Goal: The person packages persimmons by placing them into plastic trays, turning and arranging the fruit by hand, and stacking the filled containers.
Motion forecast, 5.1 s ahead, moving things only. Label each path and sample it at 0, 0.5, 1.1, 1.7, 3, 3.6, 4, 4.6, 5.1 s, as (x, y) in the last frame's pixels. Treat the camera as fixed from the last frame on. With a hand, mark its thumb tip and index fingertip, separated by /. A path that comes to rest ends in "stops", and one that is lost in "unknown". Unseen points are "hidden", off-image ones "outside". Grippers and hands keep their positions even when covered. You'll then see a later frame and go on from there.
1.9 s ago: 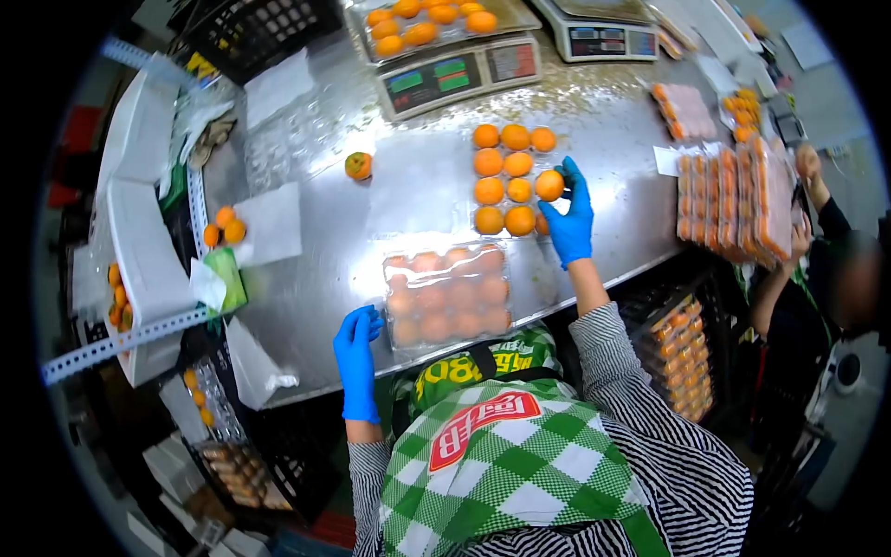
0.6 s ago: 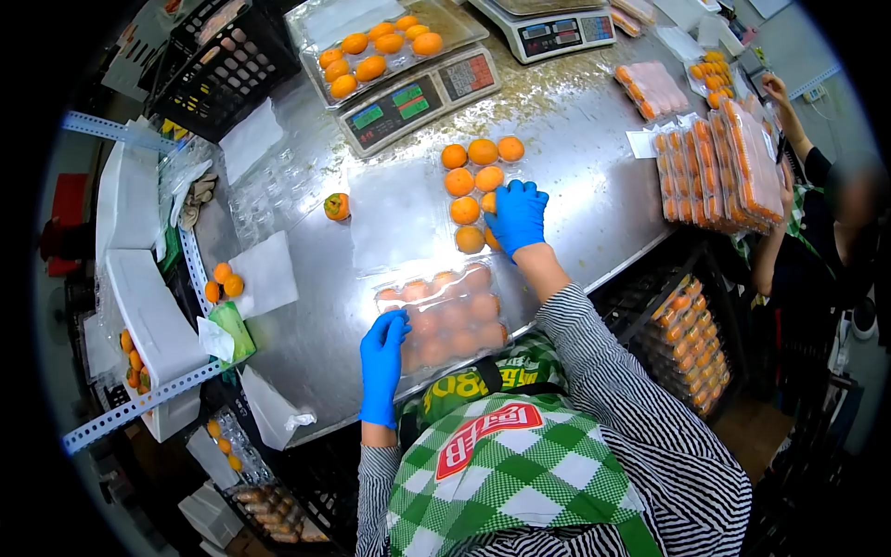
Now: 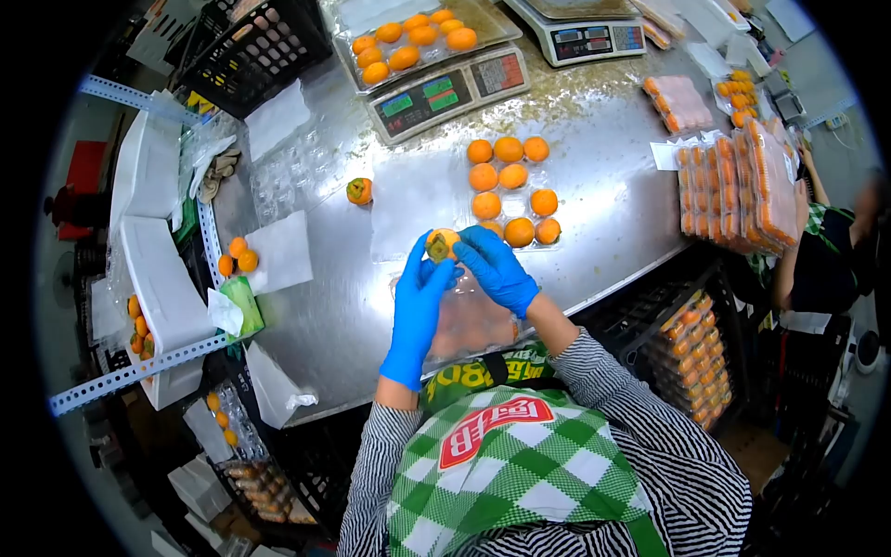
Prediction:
orange persimmon: (441, 245) (432, 259) (393, 286) (293, 364) (240, 453) stops
white tissue: (224, 312) (224, 312) (224, 312) (224, 312) (226, 309) (164, 323) outside (611, 495) (550, 411)
left hand: (449, 264)/(433, 237) (423, 271)/(431, 247) (372, 291)/(396, 271) (307, 374)/(286, 347) (232, 327)/(213, 321) (168, 364)/(164, 333) (267, 488)/(263, 442) (397, 484)/(398, 446) (452, 461)/(450, 445)
right hand: (459, 252)/(456, 241) (435, 287)/(435, 234) (401, 310)/(395, 263) (318, 383)/(292, 346) (332, 366)/(320, 358) (389, 348)/(382, 340) (402, 342)/(394, 335) (440, 310)/(435, 305) (434, 310)/(427, 302)

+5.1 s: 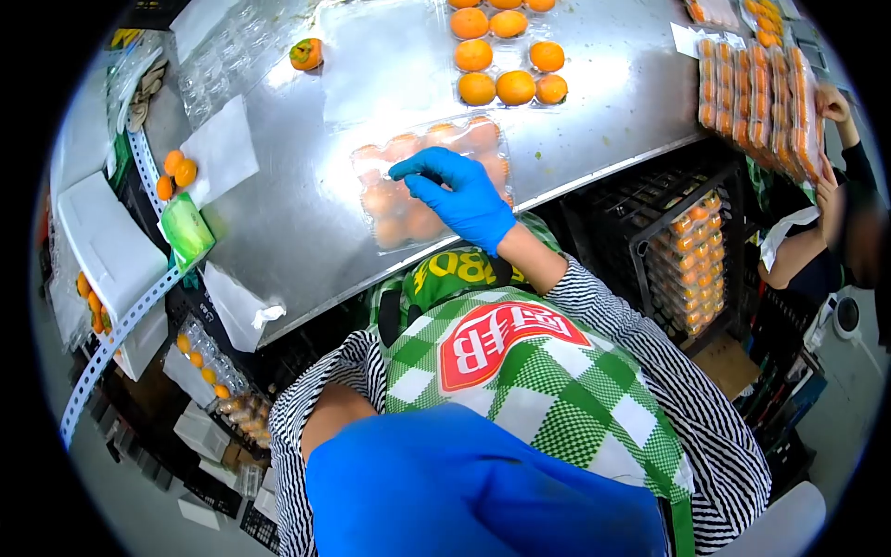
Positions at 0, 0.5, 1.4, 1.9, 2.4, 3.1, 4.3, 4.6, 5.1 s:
closed clear container of persimmons: (432, 182) (432, 182) (432, 182) (432, 182) (432, 182) (435, 183) (393, 196) stops
white tissue: (782, 526) hidden hidden (745, 114) (343, 214) (295, 239) (328, 217) (332, 242) hidden
left hand: outside outside/(508, 513) (817, 243)/(787, 181) unknown
right hand: (411, 186)/(400, 176) (417, 170)/(408, 161) (571, 87)/(566, 77) (544, 80)/(538, 68) (509, 106)/(499, 90) (503, 164)/(511, 131) (557, 10)/outside (541, 7)/outside (561, 7)/outside

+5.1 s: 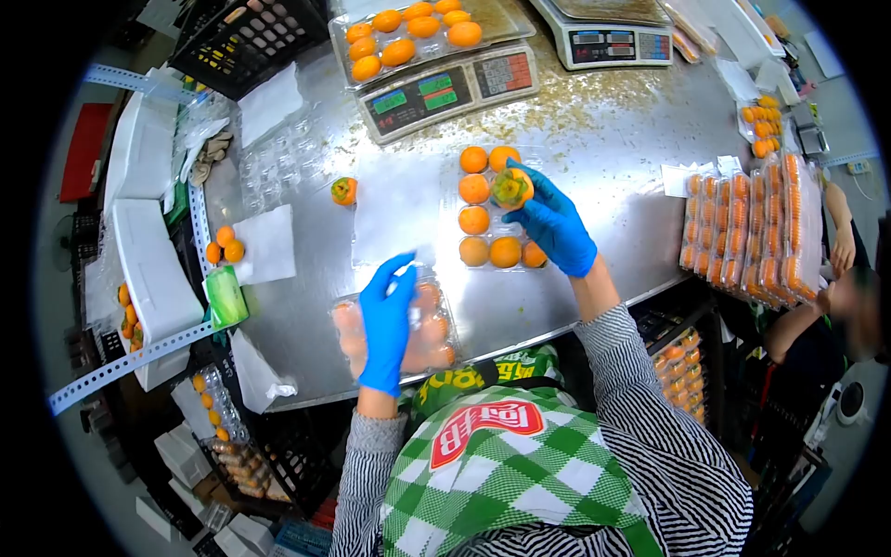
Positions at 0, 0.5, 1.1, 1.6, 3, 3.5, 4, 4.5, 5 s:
orange persimmon: (511, 188) (470, 224) (449, 241) (433, 250) (445, 286) (492, 300) (518, 221) (523, 219) (558, 251)
white tissue: hidden hidden hidden (414, 278) (440, 339) (463, 343) (437, 340) (457, 277) (448, 290)
left hand: (411, 272)/(412, 258) (476, 248)/(452, 214) (432, 255)/(421, 237) (440, 274)/(413, 237) (440, 298)/(447, 289) (471, 302)/(492, 325) (432, 301)/(448, 300) (468, 278)/(450, 260) (450, 252)/(462, 254)
right hand: (527, 203)/(516, 167) (501, 226)/(467, 228) (464, 243)/(458, 206) (452, 265)/(444, 230) (471, 319)/(465, 256) (506, 318)/(491, 272) (515, 242)/(520, 199) (519, 229)/(526, 211) (561, 237)/(546, 217)

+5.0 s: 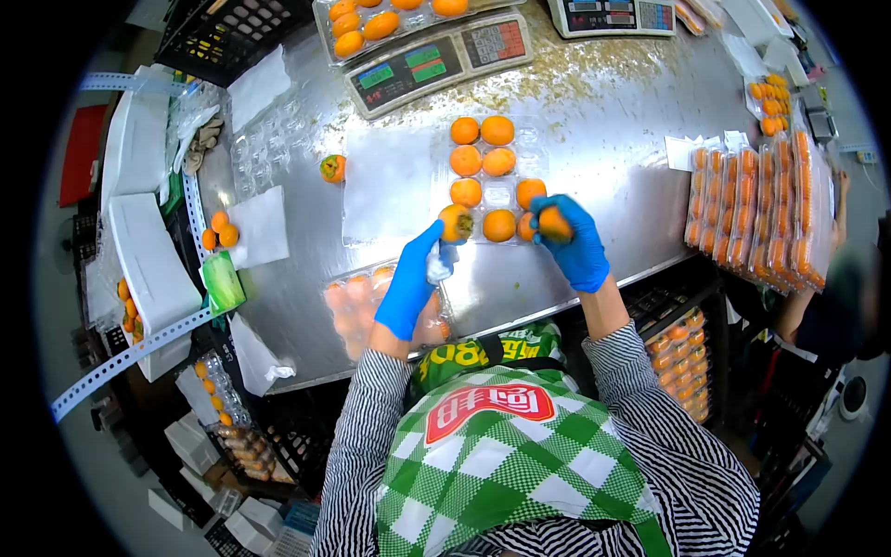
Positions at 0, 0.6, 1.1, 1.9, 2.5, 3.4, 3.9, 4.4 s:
orange persimmon: (553, 224) (508, 248) (496, 271) (435, 309) (385, 338) (340, 347) (326, 355) (365, 337)
orange persimmon: (455, 223) (472, 239) (461, 253) (391, 304) (355, 329) (201, 373) (186, 370) (337, 309)
white tissue: (439, 266) (446, 264) (433, 282) (373, 329) hidden hidden (200, 393) (317, 330)
left hand: (439, 227)/(453, 228) (469, 264)/(454, 225) (466, 281)/(440, 234) (407, 325)/(367, 289) (353, 342)/(352, 314) (206, 371)/(196, 368) (190, 380)/(178, 365) (343, 336)/(326, 291)
right hand: (555, 209)/(539, 188) (480, 265)/(476, 213) (478, 274)/(464, 224) (415, 324)/(396, 268) (367, 353)/(352, 302) (325, 344)/(322, 316) (310, 346)/(306, 318) (343, 322)/(348, 278)

